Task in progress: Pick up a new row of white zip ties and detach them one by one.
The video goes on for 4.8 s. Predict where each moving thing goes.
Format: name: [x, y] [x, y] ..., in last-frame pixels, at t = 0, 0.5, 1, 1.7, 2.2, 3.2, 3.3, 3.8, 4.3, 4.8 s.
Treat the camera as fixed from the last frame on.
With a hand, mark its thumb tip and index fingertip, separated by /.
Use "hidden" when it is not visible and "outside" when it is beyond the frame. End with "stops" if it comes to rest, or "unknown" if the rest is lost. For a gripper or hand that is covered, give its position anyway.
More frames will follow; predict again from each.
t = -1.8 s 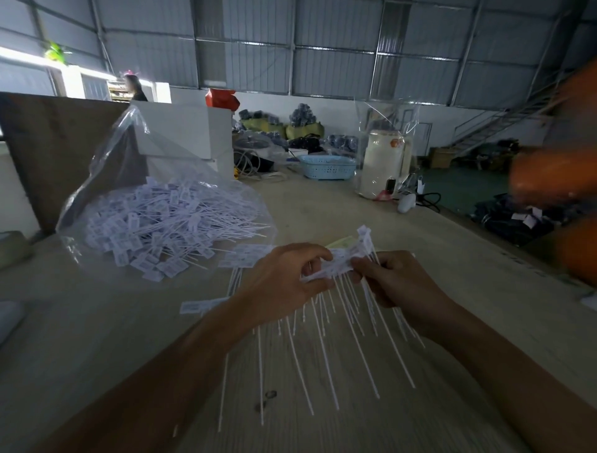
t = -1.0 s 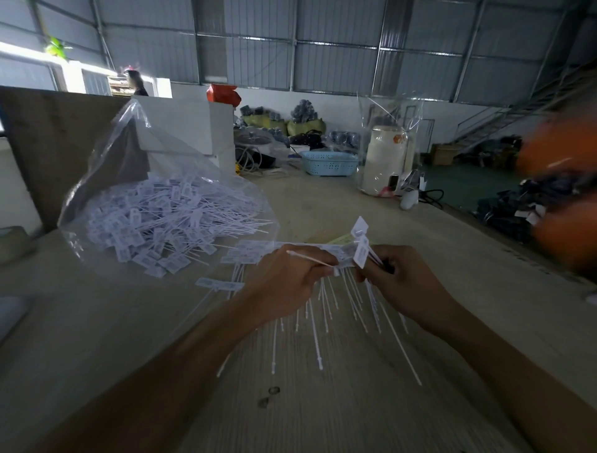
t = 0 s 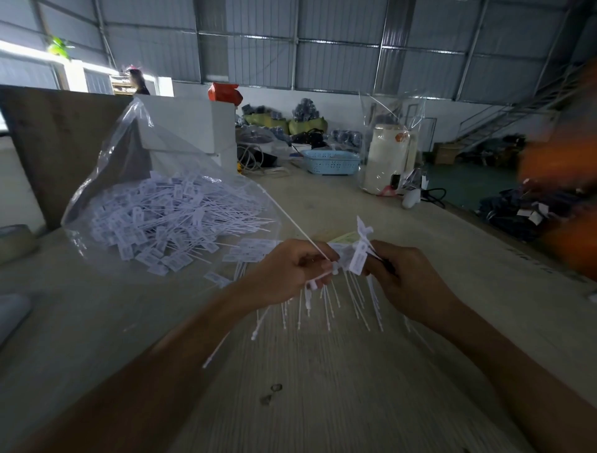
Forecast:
row of white zip ties: [317, 276] [316, 271] [319, 271] [315, 274] [319, 273] [312, 269] [313, 265] [317, 269] [326, 262] [329, 272]
bunch of white zip ties: [366, 246] [380, 238] [359, 250] [359, 250] [363, 248] [359, 248] [359, 247] [352, 247] [359, 240] [357, 246]
left hand: [327, 262]/[334, 267] [334, 270]/[339, 260] [350, 280]/[335, 265] [323, 286]/[325, 271] [322, 269]/[330, 271] [327, 279]/[331, 262] [331, 280]/[331, 259] [354, 279]/[341, 258] [337, 265]/[340, 251] [331, 269]/[339, 267]
right hand: [362, 257]/[362, 268] [370, 241]/[367, 259] [345, 263]/[357, 288] [348, 263]/[357, 282] [350, 261]/[354, 277] [358, 246]/[359, 272] [357, 243]/[361, 271] [344, 261]/[351, 285] [351, 252]/[360, 278] [347, 260]/[355, 284]

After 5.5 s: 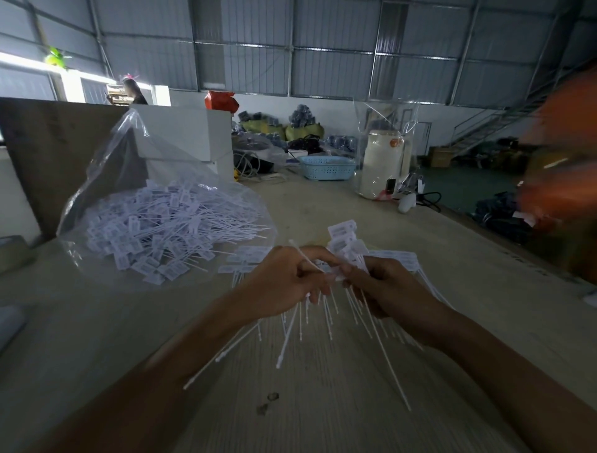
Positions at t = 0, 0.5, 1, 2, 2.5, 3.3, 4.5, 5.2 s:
left hand: [331, 272]/[338, 272] [322, 259]/[331, 265] [334, 287]/[323, 269] [336, 285]/[340, 257] [326, 271]/[335, 250] [325, 258]/[332, 257] [332, 265]/[334, 256] [340, 269]/[338, 256]
right hand: [342, 262]/[350, 288] [343, 263]/[357, 292] [348, 258]/[346, 286] [348, 257]/[367, 278] [348, 260]/[358, 280] [347, 261]/[354, 281] [346, 258]/[354, 281] [345, 258]/[344, 282]

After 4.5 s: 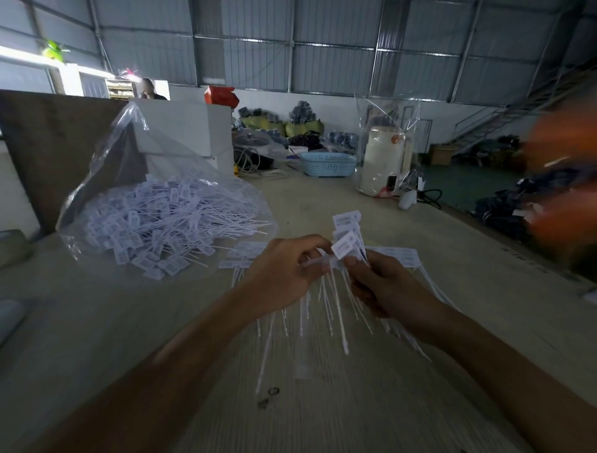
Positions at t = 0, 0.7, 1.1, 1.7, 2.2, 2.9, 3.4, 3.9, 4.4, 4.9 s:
row of white zip ties: [322, 262] [323, 264] [327, 262] [332, 261] [330, 259] [329, 257] [332, 255] [335, 257] [325, 258] [334, 254]
bunch of white zip ties: [354, 245] [354, 243] [364, 238] [364, 236] [367, 235] [357, 238] [363, 245] [380, 240] [362, 241] [369, 237]
left hand: [333, 260]/[336, 251] [342, 264]/[340, 251] [329, 269]/[339, 246] [325, 259]/[333, 254] [322, 256]/[330, 271] [317, 247]/[318, 265] [317, 253]/[333, 233] [337, 269]/[334, 243] [337, 257]/[339, 238] [324, 246]/[328, 242]
right hand: [348, 253]/[356, 277] [347, 253]/[346, 277] [354, 247]/[351, 267] [353, 249]/[354, 270] [348, 256]/[362, 268] [349, 254]/[356, 276] [352, 256]/[344, 272] [368, 244]/[366, 262] [348, 251]/[350, 277] [356, 244]/[355, 267]

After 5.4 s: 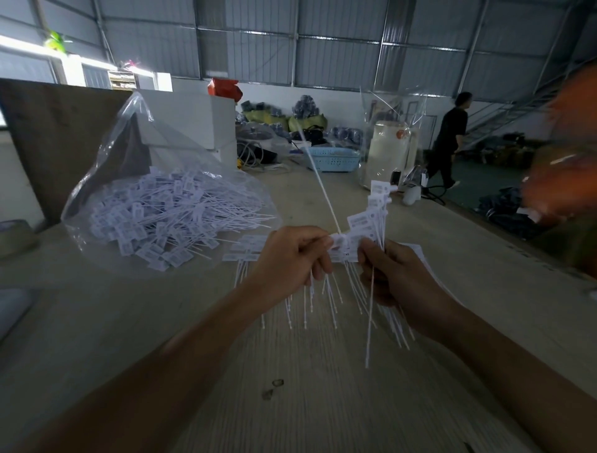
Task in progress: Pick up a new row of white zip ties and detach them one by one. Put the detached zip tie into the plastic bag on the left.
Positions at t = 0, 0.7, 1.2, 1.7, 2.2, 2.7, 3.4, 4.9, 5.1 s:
row of white zip ties: [338, 242] [317, 227] hidden hidden hidden hidden hidden hidden hidden
bunch of white zip ties: [376, 230] [376, 230] [360, 242] [362, 246] [340, 254] [358, 242] [349, 246] [232, 172] [179, 189]
left hand: [326, 238]/[333, 251] [315, 226]/[326, 229] [332, 237]/[337, 218] [344, 242]/[347, 227] [357, 253]/[348, 201] [334, 232]/[325, 202] [337, 229]/[337, 196] [247, 220]/[238, 206] [257, 239]/[248, 233]
right hand: [363, 239]/[364, 264] [364, 237]/[360, 261] [349, 250]/[344, 270] [349, 254]/[349, 277] [333, 272]/[344, 298] [351, 250]/[348, 273] [348, 250]/[344, 283] [275, 196]/[281, 212] [201, 196]/[206, 211]

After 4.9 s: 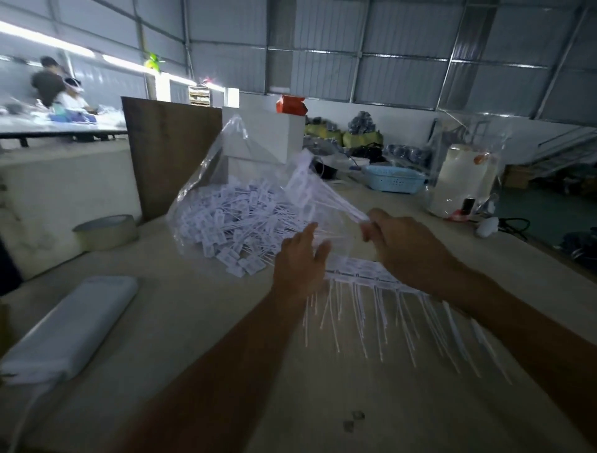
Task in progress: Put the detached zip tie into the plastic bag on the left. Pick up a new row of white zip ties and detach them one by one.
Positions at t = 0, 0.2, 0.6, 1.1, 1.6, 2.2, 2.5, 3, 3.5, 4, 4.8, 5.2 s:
bunch of white zip ties: [325, 194] [265, 203] [252, 190] hidden hidden hidden hidden hidden hidden hidden hidden hidden
row of white zip ties: [373, 282] [373, 282] [373, 282] [373, 282] [397, 292] [411, 266] [410, 278] [391, 282] [377, 286] stops
left hand: [324, 239]/[314, 224] [329, 258]/[319, 251] unknown
right hand: [365, 221]/[368, 238] [285, 212]/[286, 226] [263, 196]/[266, 186] [322, 237]/[317, 229] [478, 315]/[469, 304] [511, 289]/[508, 298] [486, 291]/[474, 290] [462, 283]/[453, 293] [457, 286]/[458, 296] [458, 279]/[456, 272] [456, 277]/[453, 310] [455, 278]/[459, 305]

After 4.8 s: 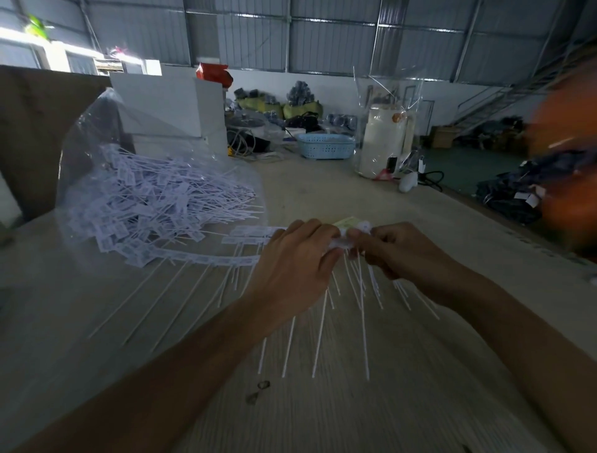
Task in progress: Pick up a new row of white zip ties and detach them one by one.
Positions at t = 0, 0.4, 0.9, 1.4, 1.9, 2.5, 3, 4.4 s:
row of white zip ties: [289, 252] [288, 250] [272, 257] [269, 256] [267, 264] [269, 260] [262, 263] [265, 254]
small bunch of white zip ties: [365, 228] [368, 224] [363, 221] [366, 219] [362, 218] [360, 222] [364, 214] [358, 215]
left hand: [337, 247]/[336, 238] [321, 244]/[329, 224] [324, 246]/[326, 231] [324, 242]/[328, 232] [315, 240]/[330, 234] [326, 249]/[333, 237] [332, 239]/[330, 243] [323, 235]/[328, 220]
right hand: [350, 226]/[353, 259] [353, 228]/[358, 253] [350, 228]/[360, 248] [352, 224]/[342, 253] [350, 228]/[339, 253] [352, 233]/[356, 257] [356, 225]/[357, 242] [352, 218]/[358, 247]

